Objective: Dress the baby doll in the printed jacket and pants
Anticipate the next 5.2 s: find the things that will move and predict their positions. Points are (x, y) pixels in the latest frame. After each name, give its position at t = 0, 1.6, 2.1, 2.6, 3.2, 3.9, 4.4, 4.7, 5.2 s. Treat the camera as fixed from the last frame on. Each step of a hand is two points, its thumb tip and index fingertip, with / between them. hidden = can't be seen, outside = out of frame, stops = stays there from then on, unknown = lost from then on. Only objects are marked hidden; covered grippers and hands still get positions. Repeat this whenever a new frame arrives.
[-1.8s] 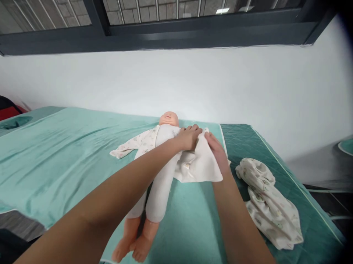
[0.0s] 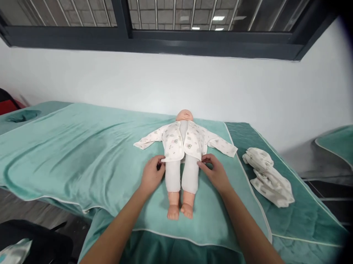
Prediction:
right hand: (201, 161)/(203, 161) outside unknown

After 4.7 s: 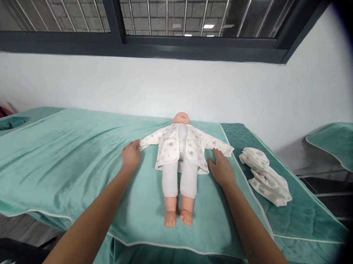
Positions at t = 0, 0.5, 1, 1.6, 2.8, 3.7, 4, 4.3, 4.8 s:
white printed baby jacket: (181, 146) (181, 146) (181, 145) (183, 142) (181, 145) (126, 192) stops
white printed baby pants: (266, 175) (266, 175) (266, 175) (266, 175) (266, 175) (214, 173) (220, 163) (209, 162) (190, 190)
left hand: (136, 147)/(139, 140) (142, 148)/(141, 138) (135, 140)/(138, 132) (149, 155)/(151, 147) (142, 162)/(142, 152) (217, 167)/(217, 153) (214, 250)/(209, 230) (170, 185)/(178, 166) unknown
right hand: (211, 159)/(213, 149) (213, 156)/(212, 149) (212, 156)/(211, 150) (201, 161)/(202, 155) (237, 184)/(237, 179) (254, 223)/(232, 191) unknown

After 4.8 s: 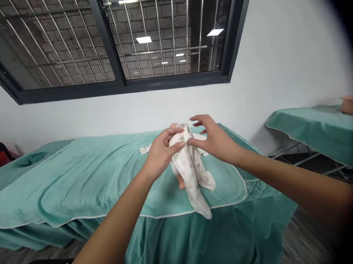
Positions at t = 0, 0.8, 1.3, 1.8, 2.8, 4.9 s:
white printed baby pants: (189, 163) (182, 153) (185, 164) (187, 162) (181, 159) (186, 171)
left hand: (187, 142)/(184, 131) (179, 133)/(179, 130) (183, 137)/(185, 135) (185, 149)/(190, 144) (177, 150)/(181, 145) (187, 155)/(186, 154)
right hand: (189, 141)/(187, 123) (178, 126)/(184, 133) (185, 148)/(185, 152) (187, 126)/(183, 136) (178, 138)/(176, 141) (194, 153)/(194, 152)

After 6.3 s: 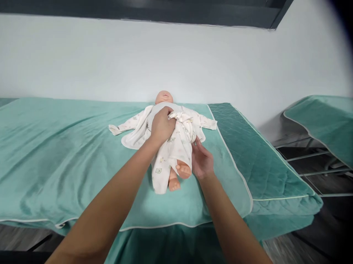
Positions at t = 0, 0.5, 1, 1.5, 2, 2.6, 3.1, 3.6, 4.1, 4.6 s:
white printed baby pants: (174, 149) (166, 153) (167, 152) (161, 150) (165, 149) (165, 149) (168, 152) (167, 154) stops
left hand: (173, 119)/(175, 114) (160, 134)/(162, 125) (158, 132)/(157, 128) (153, 127)/(154, 126) (159, 133)/(162, 127) (155, 129)/(158, 124) (157, 132)/(158, 130) (152, 130)/(155, 127) (162, 140)/(163, 135) (159, 134)/(161, 130)
right hand: (197, 142)/(192, 131) (184, 146)/(188, 137) (186, 137)/(188, 129) (160, 132)/(159, 131) (165, 128)/(165, 126) (162, 130)/(159, 127) (166, 122)/(160, 120) (161, 132)/(161, 129) (160, 127)/(163, 129) (161, 133)/(155, 129)

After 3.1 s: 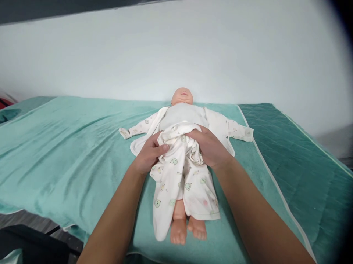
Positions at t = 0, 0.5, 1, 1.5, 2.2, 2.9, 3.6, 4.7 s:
white printed baby pants: (182, 175) (180, 177) (182, 177) (181, 178) (182, 177) (179, 177) (188, 209) (191, 215)
left hand: (169, 145)/(172, 139) (164, 140)/(168, 135) (176, 155)/(178, 146) (172, 146)/(176, 139) (170, 144)/(175, 141) (168, 147)/(171, 145) (178, 229)/(190, 231) (183, 247)/(184, 227)
right hand: (182, 132)/(175, 128) (174, 148)/(176, 140) (174, 138)/(177, 139) (174, 149)/(168, 140) (173, 155)/(168, 145) (173, 170)/(165, 161) (184, 193)/(176, 179) (189, 196)/(189, 190)

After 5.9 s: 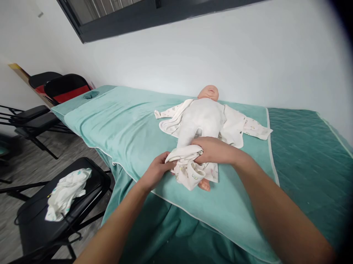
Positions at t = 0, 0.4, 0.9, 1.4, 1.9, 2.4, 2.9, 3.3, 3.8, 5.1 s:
white printed baby pants: (191, 167) (191, 165) (192, 151) (195, 149) (193, 147) (192, 147) (190, 153) (190, 155) (192, 145) (193, 150)
left hand: (178, 163)/(178, 161) (175, 154)/(176, 150) (179, 128)/(183, 123) (182, 122)/(185, 120) (174, 109)/(174, 111) (181, 118)/(182, 115) (184, 119)/(182, 121) (182, 131)/(182, 131) (178, 110)/(176, 113) (183, 117)/(182, 117)
right hand: (193, 160)/(194, 155) (192, 160)/(193, 155) (197, 137)/(197, 135) (220, 115)/(219, 124) (236, 116)/(243, 114) (209, 120)/(213, 118) (196, 136)/(203, 136) (199, 133)/(203, 133) (213, 118)/(215, 125) (218, 123)/(222, 121)

